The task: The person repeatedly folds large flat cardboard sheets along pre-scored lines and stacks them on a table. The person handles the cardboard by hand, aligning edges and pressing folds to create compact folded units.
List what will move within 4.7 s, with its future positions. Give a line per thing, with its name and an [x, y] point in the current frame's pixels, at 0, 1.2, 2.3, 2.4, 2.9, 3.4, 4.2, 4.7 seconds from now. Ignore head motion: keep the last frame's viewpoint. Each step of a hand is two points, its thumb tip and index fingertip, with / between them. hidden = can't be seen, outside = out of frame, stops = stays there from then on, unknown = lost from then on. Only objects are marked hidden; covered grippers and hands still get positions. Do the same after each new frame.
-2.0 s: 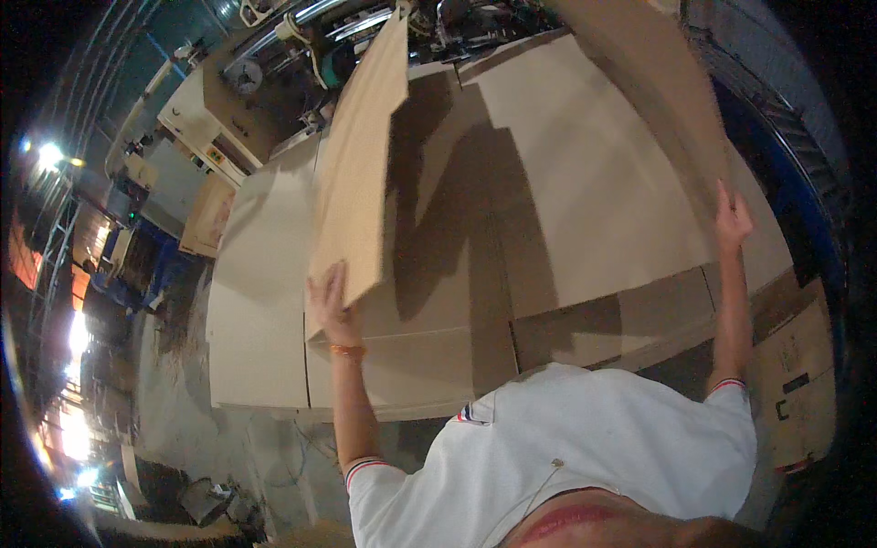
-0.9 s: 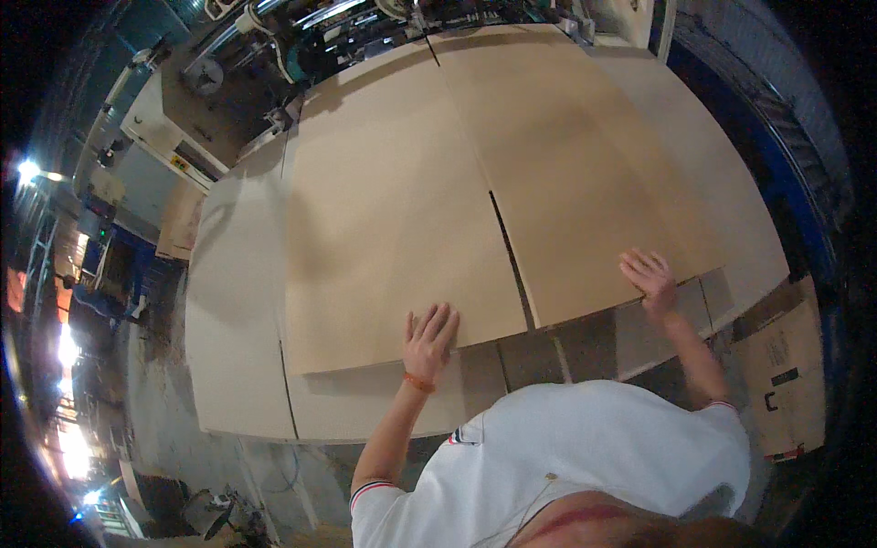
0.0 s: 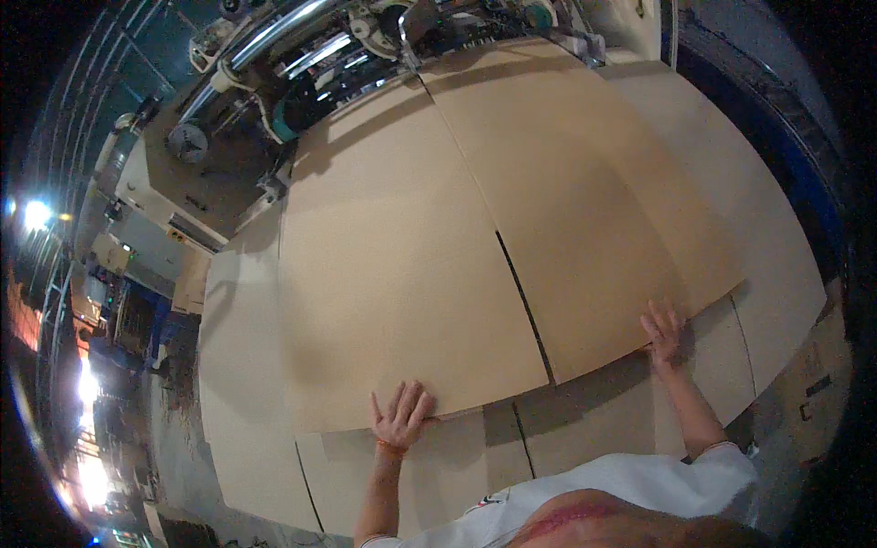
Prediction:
large scored cardboard sheet: [486, 208] [451, 131] [408, 123] [408, 123] [408, 123] hidden hidden hidden
large scored cardboard sheet: [507, 438] [507, 438] [464, 308] [441, 316] [438, 325] [422, 343] [483, 309] [476, 303]
left hand: [441, 417]/[425, 390] [367, 216]/[368, 196] [331, 492]/[313, 495] [311, 493]/[306, 498] [262, 488]/[266, 487] [320, 518]/[319, 514] [391, 525]/[381, 517] [274, 508]/[266, 501]
right hand: [644, 334]/[646, 317] [568, 143]/[557, 130] [666, 378]/[679, 364] [690, 384]/[707, 371] [637, 362]/[642, 349] [615, 269]/[601, 266] [444, 250]/[433, 253] [698, 378]/[705, 375]

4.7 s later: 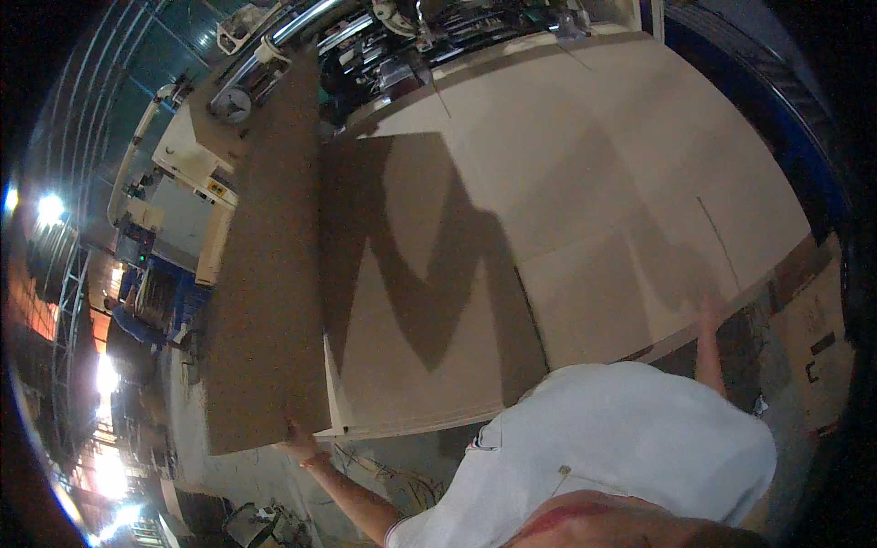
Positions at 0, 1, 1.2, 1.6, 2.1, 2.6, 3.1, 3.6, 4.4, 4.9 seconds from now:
large scored cardboard sheet: [486, 226] [492, 229] [497, 227] [522, 230] [524, 225] [506, 190] [505, 186] [519, 187] [531, 248] [534, 265]
left hand: [286, 409]/[278, 404] [245, 400]/[246, 394] [237, 393]/[239, 387] [284, 347]/[276, 345] [276, 361]/[268, 356] [352, 320]/[346, 295] [469, 341]/[476, 318] [505, 337]/[513, 311] [500, 404]/[512, 372] [413, 406]/[418, 409]
right hand: [703, 290]/[710, 290] [740, 277]/[740, 288] [742, 310]/[737, 317] [702, 359]/[687, 354] [788, 312]/[787, 304] [738, 179]/[739, 164] [660, 275]/[653, 251] [665, 267]/[652, 256] [679, 339]/[667, 312] [711, 317]/[711, 325]

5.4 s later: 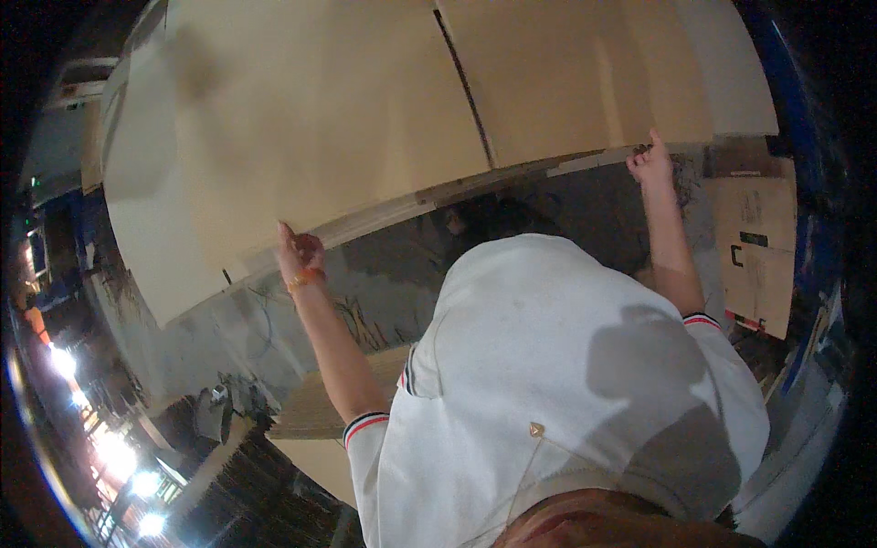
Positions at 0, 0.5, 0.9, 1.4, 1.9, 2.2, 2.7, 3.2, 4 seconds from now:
large scored cardboard sheet: [432, 41] [447, 71] [419, 72] [358, 23] outside outside [413, 50] [498, 75] outside
left hand: [276, 224]/[288, 227] [377, 329]/[386, 326] [405, 314]/[407, 320] [228, 271]/[215, 280] [130, 246]/[137, 239] [114, 266]/[130, 256] [217, 329]/[218, 321] [161, 263]/[191, 268] [146, 256]/[156, 253]
right hand: [651, 128]/[644, 140] [615, 240]/[612, 237] [612, 244]/[608, 242] [685, 184]/[687, 191] unknown

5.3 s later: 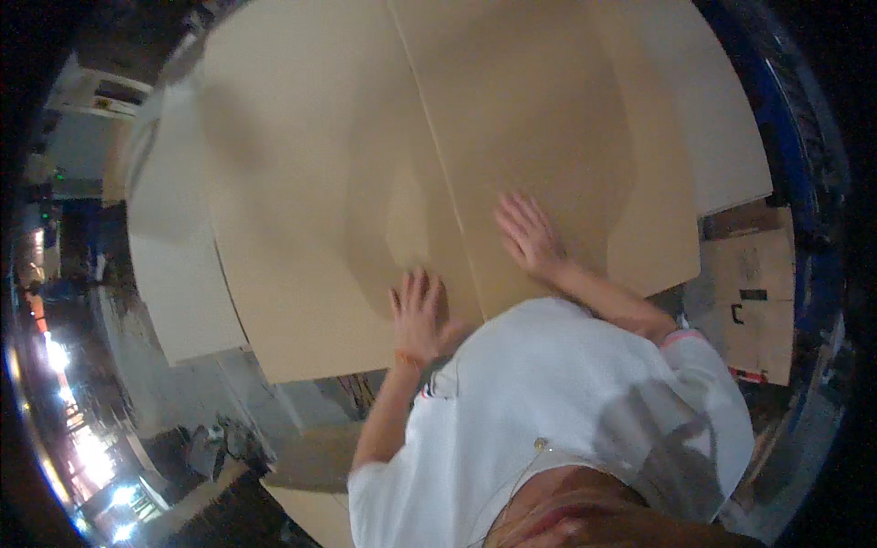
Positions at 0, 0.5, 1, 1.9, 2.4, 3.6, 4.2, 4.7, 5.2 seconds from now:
large scored cardboard sheet: [438, 151] [405, 89] [427, 66] [456, 41] [480, 40] [434, 67] [443, 54] [433, 46] [431, 35]
left hand: [460, 319]/[436, 278] [404, 300]/[408, 275] [426, 264]/[425, 250] [451, 226]/[454, 215] [451, 227]/[460, 205] [365, 269]/[360, 251] [409, 234]/[408, 217] [396, 235]/[394, 218] [414, 222]/[414, 206]
right hand: [507, 238]/[502, 214] [592, 257]/[601, 222] [668, 205]/[670, 168] [743, 107]/[747, 107] [764, 125]/[756, 142] [785, 149]/[795, 157] [684, 152]/[682, 133] [694, 145]/[684, 123] [677, 131]/[669, 115]

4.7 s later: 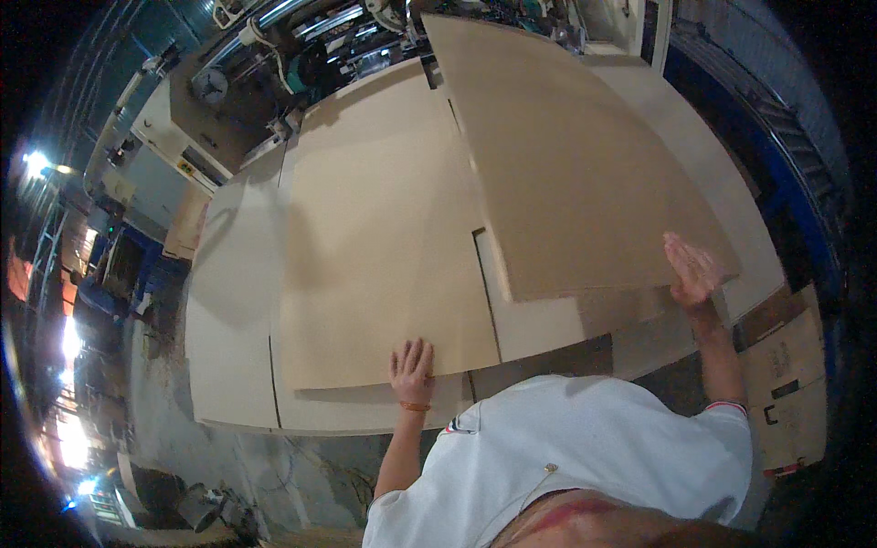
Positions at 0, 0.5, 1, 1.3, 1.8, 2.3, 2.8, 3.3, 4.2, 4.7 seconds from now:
large scored cardboard sheet: [473, 199] [472, 188] [459, 168] [462, 165] [445, 125] [436, 97] [427, 70] [427, 70] [427, 70] hidden
large scored cardboard sheet: [236, 308] [236, 308] [236, 308] [236, 308] [236, 308] [236, 308] [236, 308] [383, 284] [346, 301] [329, 318]
left hand: [428, 361]/[428, 346] [443, 352]/[444, 338] [420, 311]/[418, 288] [406, 300]/[407, 281] [388, 223]/[388, 205] [380, 150]/[382, 136] [383, 249]/[377, 227] [286, 408]/[279, 421] [237, 406]/[245, 401] [232, 422]/[232, 416]
right hand: [681, 265]/[669, 248] [670, 255]/[659, 243] [609, 264]/[602, 240] [596, 273]/[600, 247] [577, 177]/[569, 163] [544, 113]/[535, 101] [556, 176]/[561, 152] [593, 304]/[598, 288] [641, 324]/[644, 319] [634, 308]/[626, 305]

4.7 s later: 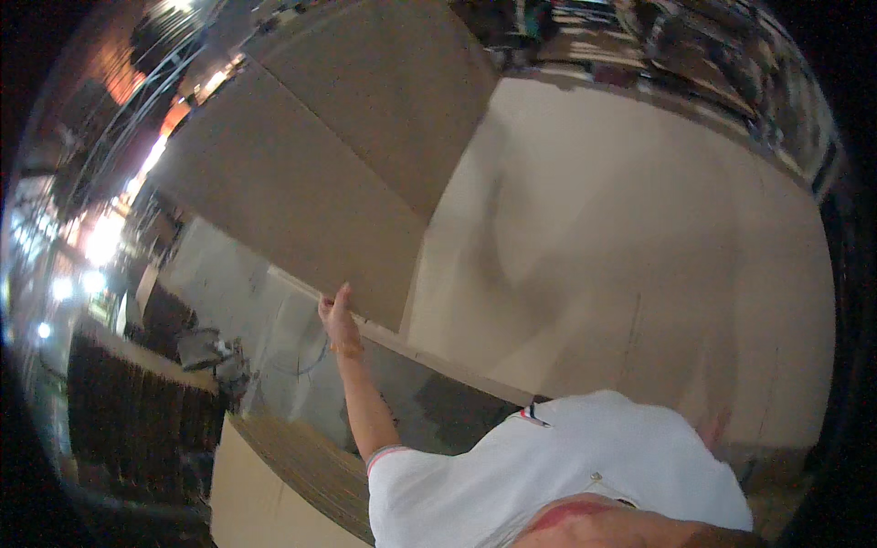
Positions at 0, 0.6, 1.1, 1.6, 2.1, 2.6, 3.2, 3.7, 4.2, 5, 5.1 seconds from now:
large scored cardboard sheet: [548, 233] [617, 256] [624, 265] [620, 244] [626, 246] [643, 250] [652, 254] [669, 235] [653, 230] [663, 194] [670, 180]
left hand: [338, 285]/[338, 280] [465, 354]/[471, 332] [416, 319]/[411, 304] [296, 201]/[296, 197] [301, 229]/[293, 221] [366, 178]/[361, 163] [358, 207]/[350, 199] [443, 222]/[443, 204] [575, 339]/[593, 327] [604, 280]/[620, 266] [614, 266]/[630, 251]
right hand: [725, 381]/[719, 376] [668, 153]/[664, 162] [697, 240]/[689, 245] [726, 426]/[727, 430] [754, 422]/[749, 418] [705, 452]/[700, 442] [766, 487]/[767, 478] [829, 355]/[835, 350] [709, 377]/[711, 348] [721, 312]/[718, 293] [722, 298]/[721, 279]

